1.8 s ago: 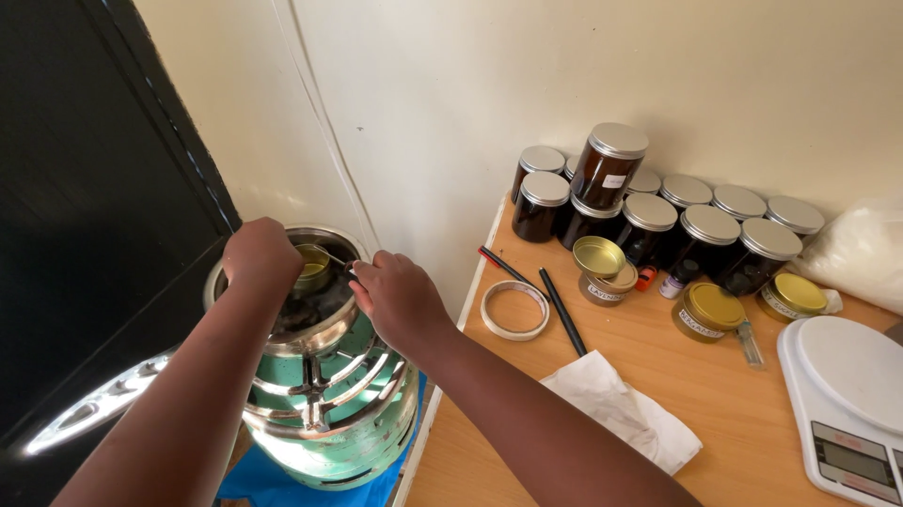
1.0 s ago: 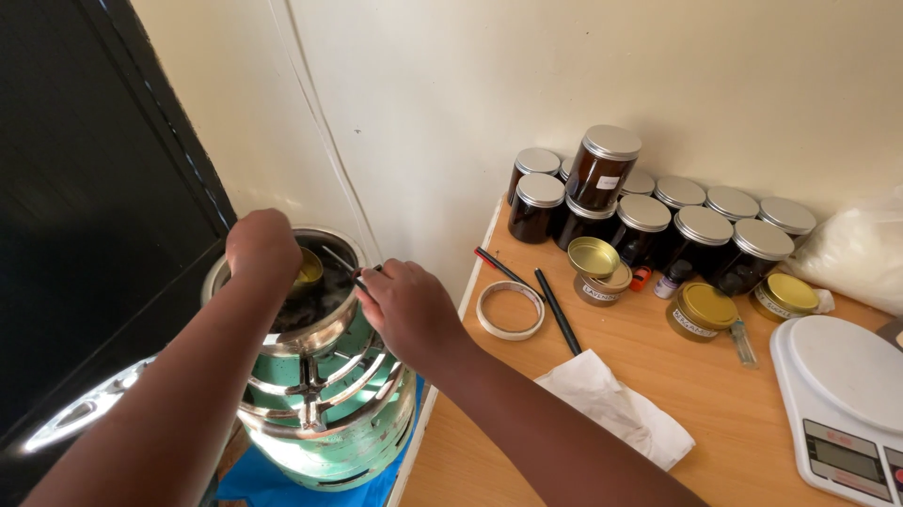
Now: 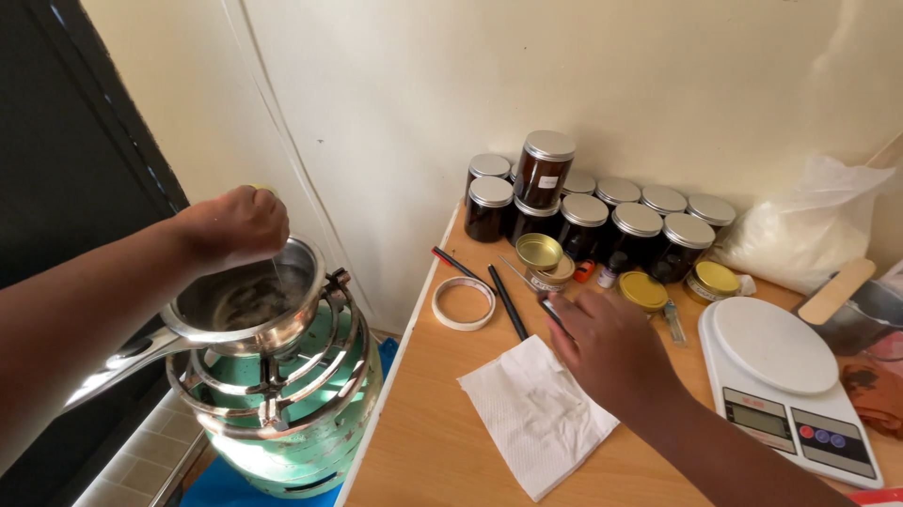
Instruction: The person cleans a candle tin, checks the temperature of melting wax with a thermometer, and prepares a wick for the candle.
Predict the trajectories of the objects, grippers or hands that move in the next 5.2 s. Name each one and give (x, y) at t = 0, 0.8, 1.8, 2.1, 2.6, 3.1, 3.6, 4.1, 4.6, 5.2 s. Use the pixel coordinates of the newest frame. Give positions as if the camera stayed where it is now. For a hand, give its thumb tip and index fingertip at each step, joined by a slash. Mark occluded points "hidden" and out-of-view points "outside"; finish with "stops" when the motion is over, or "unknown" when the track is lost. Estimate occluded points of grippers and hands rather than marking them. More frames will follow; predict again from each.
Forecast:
open gold candle tin: hidden hidden (336, 193) (493, 249) (572, 318) (554, 318) (575, 330) (591, 340) (588, 348) (563, 374)
black digital probe thermometer: (543, 300) (612, 343) (675, 355) (710, 362) stops
white paper towel: (538, 413) (538, 413) (571, 325) (561, 340) (576, 358) (587, 323) (609, 334) (580, 367) (581, 377) (586, 365)
left hand: (263, 205)/(256, 237) (243, 215)/(247, 209) (311, 190)/(307, 191) (466, 255)/(455, 261) (541, 336)/(534, 343) (529, 335)/(518, 345) (563, 346)/(560, 357) (495, 295)/(522, 326) (517, 307)/(543, 313) (522, 350)/(567, 331)
right hand: (550, 321)/(554, 301) (623, 366)/(623, 336) (575, 309)/(579, 296) (588, 315)/(580, 305) (600, 324)/(582, 311) (594, 333)/(588, 290) (601, 327)/(594, 311) (626, 305)/(595, 304) (607, 313)/(566, 305) (577, 331)/(541, 321)

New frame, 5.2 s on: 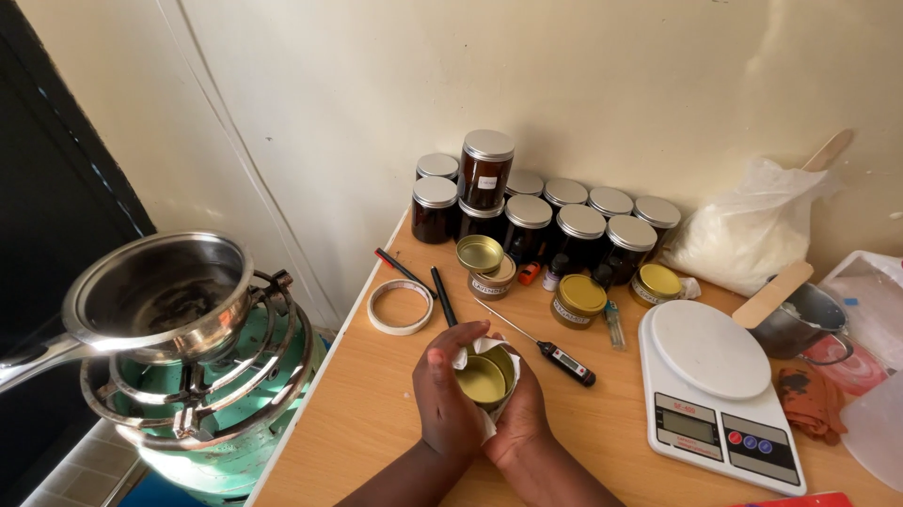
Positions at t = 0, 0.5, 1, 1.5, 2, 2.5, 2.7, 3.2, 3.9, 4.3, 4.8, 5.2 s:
open gold candle tin: (485, 377) (488, 379) (489, 380) (490, 379) (488, 378) (484, 368) (501, 356) (476, 367) (487, 360) (501, 372) (485, 358) (472, 346)
white paper towel: (499, 369) (501, 365) (502, 364) (502, 363) (501, 364) (480, 403) (479, 377) (488, 390) (517, 363) (584, 322) (448, 382) (434, 361)
left hand: (430, 353)/(487, 334) (442, 344)/(497, 341) (441, 342)/(495, 341) (433, 343)/(494, 334) (434, 333)/(496, 330) (421, 308)/(485, 316) (409, 316)/(463, 304) (419, 324)/(477, 316) (436, 317)/(490, 332) (470, 324)/(509, 344) (465, 312)/(477, 315) (427, 287)/(458, 292)
right hand: (509, 333)/(474, 323) (509, 333)/(477, 323) (510, 335)/(480, 323) (510, 336)/(482, 324) (511, 333)/(485, 319) (511, 322)/(487, 308) (519, 314)/(495, 300) (515, 334)/(484, 329) (571, 315)/(538, 319) (671, 291)/(603, 284) (487, 343)/(441, 338) (448, 368)/(449, 338)

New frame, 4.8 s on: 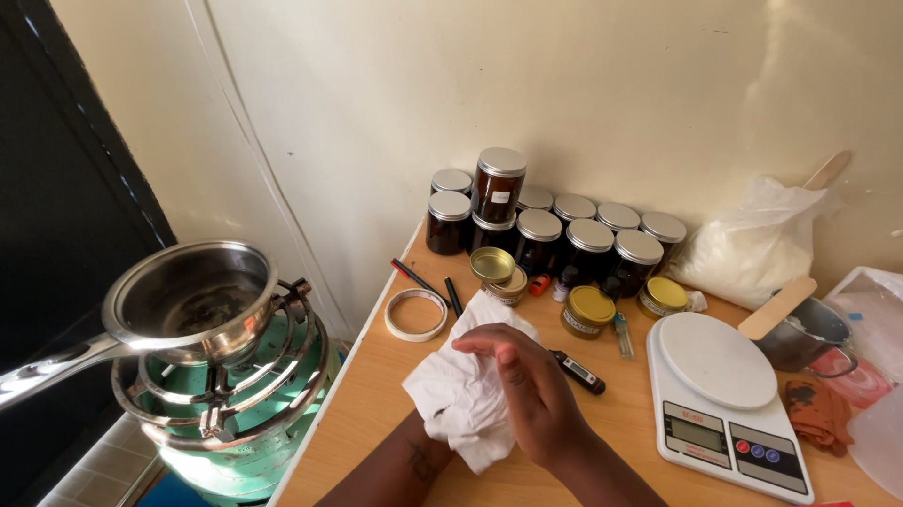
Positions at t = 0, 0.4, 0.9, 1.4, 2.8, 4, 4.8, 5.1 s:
open gold candle tin: (497, 369) (485, 357) (469, 342) (461, 348) (468, 350) (459, 349) stops
white paper towel: (466, 387) (450, 369) (433, 382) (448, 383) (477, 377) (486, 346) (467, 375) (465, 376)
left hand: (478, 323)/(489, 326) (442, 299)/(472, 304) (450, 332)/(461, 320) (454, 320)/(471, 324) (459, 320)/(474, 322) (457, 320)/(471, 324) (456, 315)/(464, 315) (468, 318)/(472, 319)
right hand: (504, 351)/(458, 346) (464, 376)/(463, 348) (451, 412)/(430, 387) (465, 417)/(460, 409) (481, 412)/(474, 388) (485, 353)/(474, 356) (471, 394)/(479, 386) (469, 395)/(474, 376)

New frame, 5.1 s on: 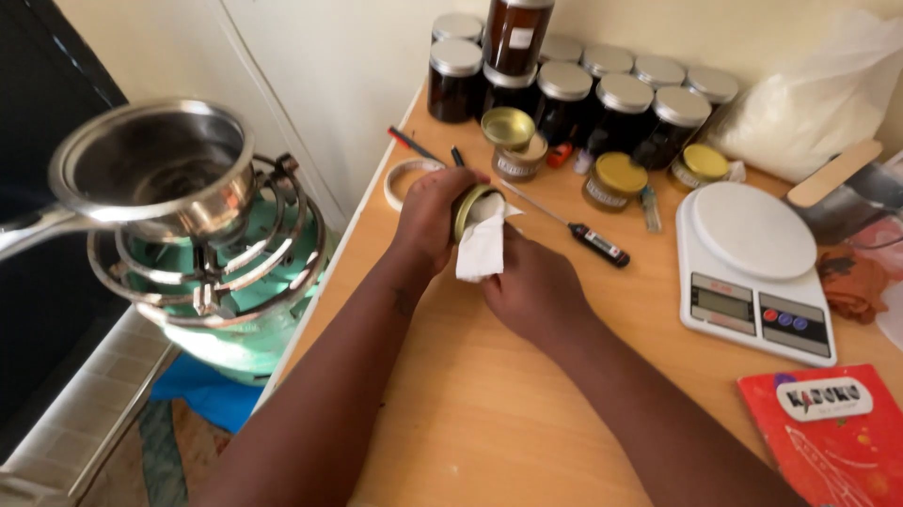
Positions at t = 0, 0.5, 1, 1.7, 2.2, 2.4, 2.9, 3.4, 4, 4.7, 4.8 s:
open gold candle tin: (477, 213) (479, 215) (486, 216) (462, 205) (466, 206) (474, 210) (476, 216) (478, 212) (466, 191) (482, 202) (483, 203)
white paper towel: (483, 242) (532, 207) (524, 221) (470, 235) (467, 238) (479, 237) (512, 222) (485, 254) (492, 229) (490, 241) (499, 232)
left hand: (487, 176)/(491, 179) (499, 183)/(502, 179) (495, 180)/(500, 178) (459, 168)/(477, 168) (460, 171)/(479, 171) (468, 176)/(487, 175) (481, 181)/(494, 180) (471, 188)/(488, 191) (478, 173)/(480, 160) (489, 175)/(503, 172) (490, 177)/(504, 173)
right hand: (488, 262)/(492, 244) (530, 215)/(532, 243) (523, 205)/(514, 235) (486, 265)/(469, 235) (472, 264)/(477, 269) (479, 255)/(489, 245) (519, 215)/(497, 246) (475, 275)/(492, 282) (470, 232)/(474, 250) (470, 261)/(475, 263) (465, 249)/(478, 256)

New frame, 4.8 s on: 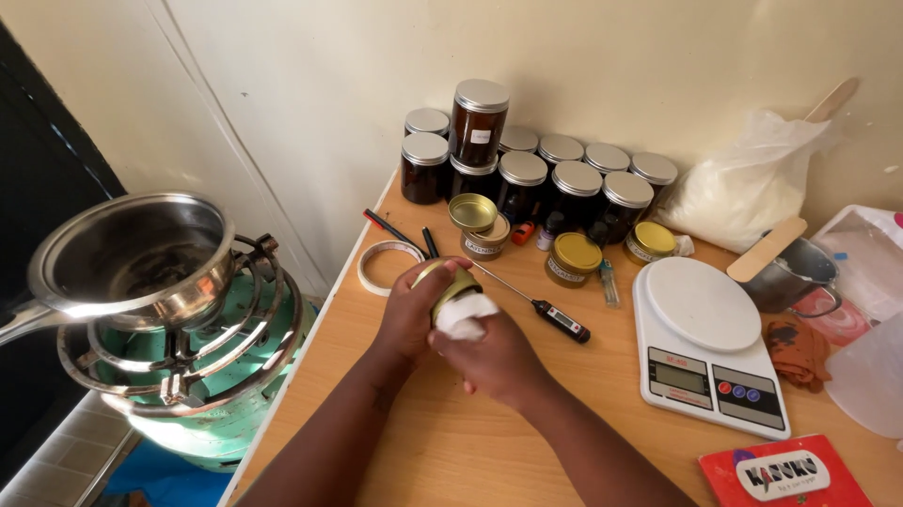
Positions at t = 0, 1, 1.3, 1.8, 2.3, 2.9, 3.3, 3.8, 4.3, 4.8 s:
open gold candle tin: (449, 289) (443, 293) (446, 302) (426, 287) (424, 292) (402, 278) (437, 309) (467, 314) (446, 307) (465, 325)
white paper towel: (464, 315) (448, 330) (448, 336) (508, 288) (493, 283) (511, 279) (498, 278) (483, 265) (478, 299) (455, 297)
left hand: (454, 266)/(467, 260) (436, 260)/(452, 261) (447, 270)/(460, 272) (411, 247)/(443, 248) (414, 252)/(441, 252) (382, 241)/(408, 235) (430, 263)/(464, 264) (450, 277)/(483, 271) (428, 265)/(458, 247) (404, 289)/(425, 282)
right hand: (432, 334)/(445, 339) (470, 353)/(462, 327) (454, 356)/(451, 337) (529, 270)/(517, 263) (503, 275)/(507, 272) (537, 273)/(543, 257) (521, 284)/(511, 255) (492, 283)/(504, 255) (512, 283)/(495, 258) (501, 291)/(468, 272)

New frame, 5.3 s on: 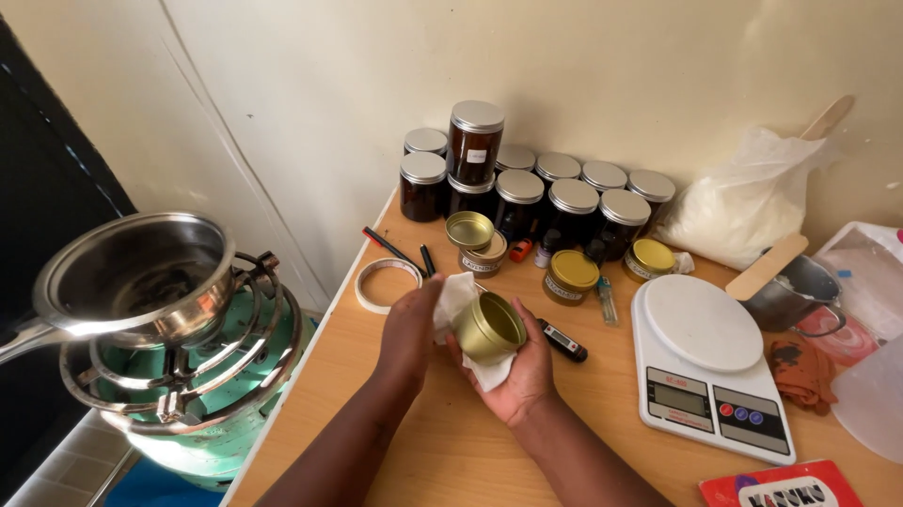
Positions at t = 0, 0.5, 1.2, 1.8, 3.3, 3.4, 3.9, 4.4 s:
open gold candle tin: (488, 327) (478, 334) (488, 328) (474, 309) (498, 322) (490, 321) (476, 318) (500, 314)
white paper towel: (463, 317) (460, 337) (449, 310) (480, 336) (485, 291) stops
left hand: (437, 277)/(433, 309) (443, 278)/(423, 309) (423, 290)/(424, 247) (488, 321)/(472, 294) (493, 327)/(489, 322) (491, 321)/(489, 323) (480, 312)/(486, 311) (483, 322)/(487, 312)
right hand: (511, 297)/(480, 299) (504, 299)/(471, 311) (513, 299)/(483, 301) (516, 296)/(496, 305) (523, 286)/(507, 291) (527, 287)/(500, 285) (500, 310)/(493, 272) (526, 282)/(497, 287)

